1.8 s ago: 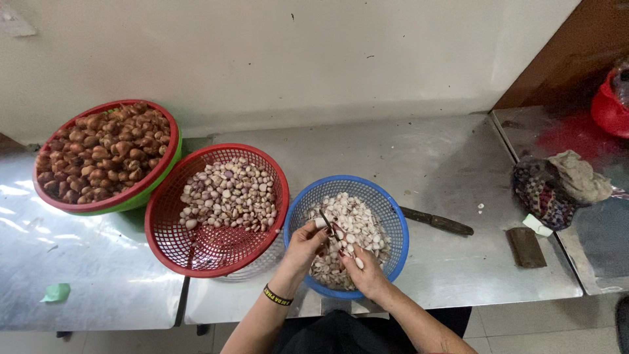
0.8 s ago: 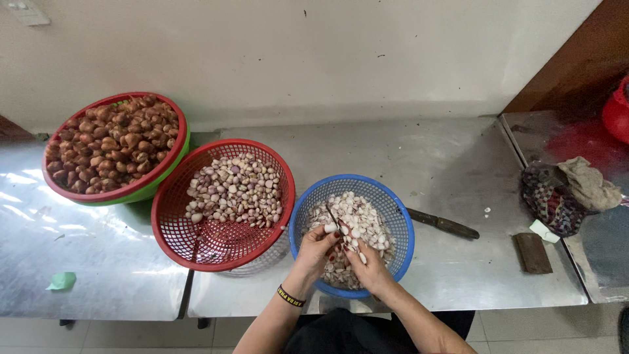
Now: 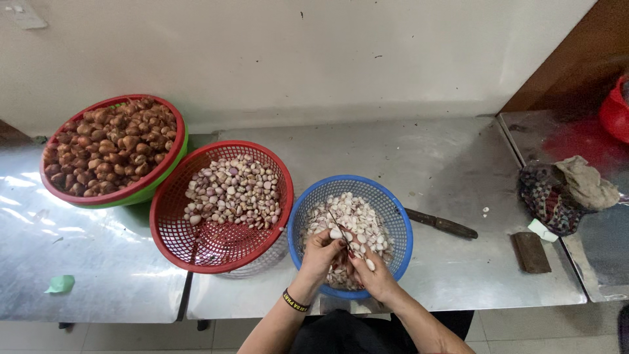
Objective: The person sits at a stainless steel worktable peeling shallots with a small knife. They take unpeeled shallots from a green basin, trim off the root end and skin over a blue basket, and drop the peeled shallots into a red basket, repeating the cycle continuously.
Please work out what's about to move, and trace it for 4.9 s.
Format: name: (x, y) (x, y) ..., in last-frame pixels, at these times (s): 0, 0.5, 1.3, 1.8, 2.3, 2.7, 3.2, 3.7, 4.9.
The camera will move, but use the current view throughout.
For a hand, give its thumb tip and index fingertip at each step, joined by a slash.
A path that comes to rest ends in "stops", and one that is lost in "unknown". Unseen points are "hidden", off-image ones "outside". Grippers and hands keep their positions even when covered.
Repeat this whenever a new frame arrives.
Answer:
small pale shallot: hidden hidden hidden (254, 207) (323, 218) (328, 230) stops
left hand: (343, 238)/(345, 240) (340, 232)/(342, 234) (294, 215)/(296, 212) (265, 211)/(262, 204) (328, 226)/(330, 227) (335, 240)/(338, 233) (337, 239)/(341, 235) (338, 235)/(342, 233) (338, 228)/(339, 230)
right hand: (353, 256)/(346, 249) (360, 254)/(354, 268) (353, 247)/(350, 253) (356, 249)/(348, 254) (349, 256)/(344, 263) (350, 261)/(348, 253) (350, 265)/(348, 256) (349, 261)/(348, 258) (346, 246)/(341, 253)

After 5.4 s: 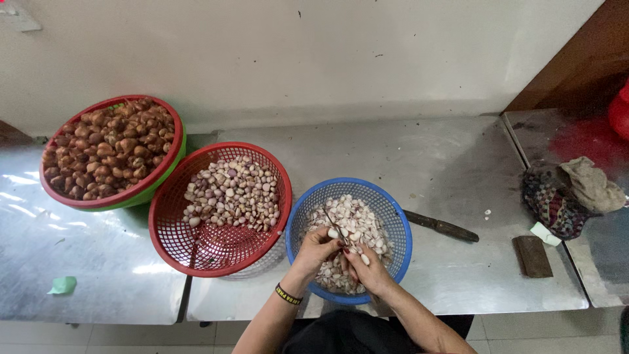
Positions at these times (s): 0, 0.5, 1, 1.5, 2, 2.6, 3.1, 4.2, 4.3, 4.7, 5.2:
small dark-bladed knife: (349, 250) (352, 254) (364, 249) (370, 253) (351, 248) (347, 250) (347, 248) (352, 246) stops
small pale shallot: hidden hidden hidden (248, 213) (326, 227) (327, 227) (327, 227) (335, 231) (333, 228) (331, 227) (338, 228)
left hand: (343, 239)/(343, 241) (346, 240)/(346, 243) (307, 228)/(309, 227) (264, 222)/(259, 212) (332, 232)/(337, 228) (335, 233)/(338, 229) (335, 234)/(339, 229) (341, 235)/(344, 234) (338, 231)/(341, 230) (335, 229)/(340, 230) (345, 237)/(347, 231)
right hand: (347, 251)/(343, 255) (355, 254)/(349, 264) (364, 245)/(354, 245) (369, 247)/(360, 264) (356, 260)/(348, 228) (350, 261)/(344, 229) (350, 258)/(344, 228) (352, 252)/(345, 224) (352, 251)/(347, 225) (356, 260)/(349, 233) (356, 245)/(351, 223)

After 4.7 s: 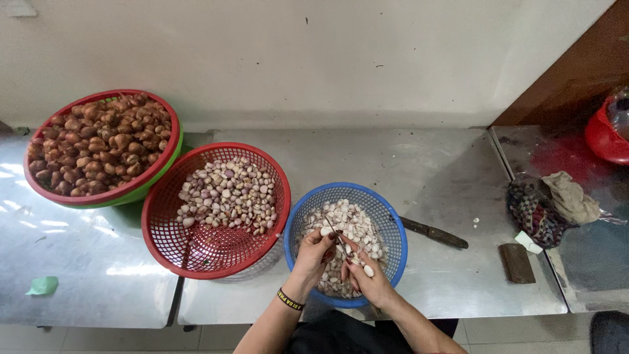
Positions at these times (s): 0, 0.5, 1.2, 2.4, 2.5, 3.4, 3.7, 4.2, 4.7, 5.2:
small pale shallot: hidden hidden (255, 217) (324, 228) (324, 230) (329, 234) (325, 228) (329, 233) (339, 243) hidden
left hand: (331, 233)/(335, 235) (340, 241)/(343, 235) (260, 221)/(257, 212) (330, 234)/(334, 234) (332, 237)/(336, 238) (336, 245)/(338, 243) (333, 235)/(335, 235) (337, 238)/(339, 240) (348, 250)/(350, 250) (278, 218)/(282, 216)
right hand: (351, 264)/(344, 237) (350, 249)/(346, 227) (355, 249)/(352, 227) (344, 265)/(343, 235) (344, 266)/(345, 235) (349, 267)/(344, 236) (348, 264)/(343, 238) (351, 263)/(345, 237) (355, 262)/(348, 239) (353, 250)/(345, 263)

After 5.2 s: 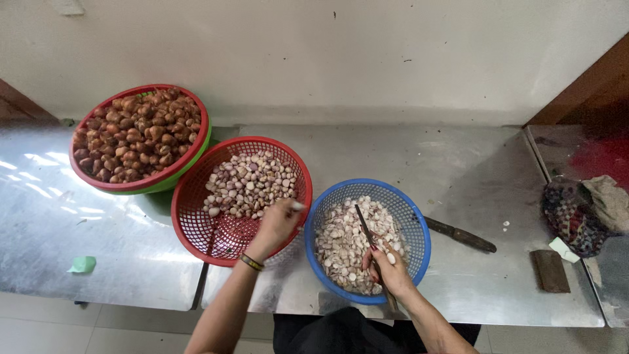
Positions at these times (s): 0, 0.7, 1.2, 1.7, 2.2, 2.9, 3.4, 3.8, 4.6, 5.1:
small pale shallot: hidden (318, 212) (351, 238) (353, 230) (355, 226) (362, 235) hidden hidden hidden hidden
small pale shallot: hidden hidden hidden hidden hidden hidden hidden (262, 220) (345, 223) (347, 227)
left hand: (299, 212)/(302, 210) (323, 224)/(327, 216) (359, 243)/(359, 241) (361, 233)/(362, 233) (363, 228)/(365, 228) (370, 240)/(375, 241) (297, 221)/(302, 215) (273, 224)/(263, 215) (350, 233)/(354, 228) (354, 238)/(359, 231)
right hand: (373, 247)/(365, 260) (364, 261)/(362, 234) (368, 265)/(366, 234) (370, 263)/(369, 235) (376, 258)/(368, 243) (376, 245)/(366, 244) (373, 248)/(373, 225) (377, 246)/(369, 237) (371, 247)/(360, 247) (369, 258)/(367, 232)

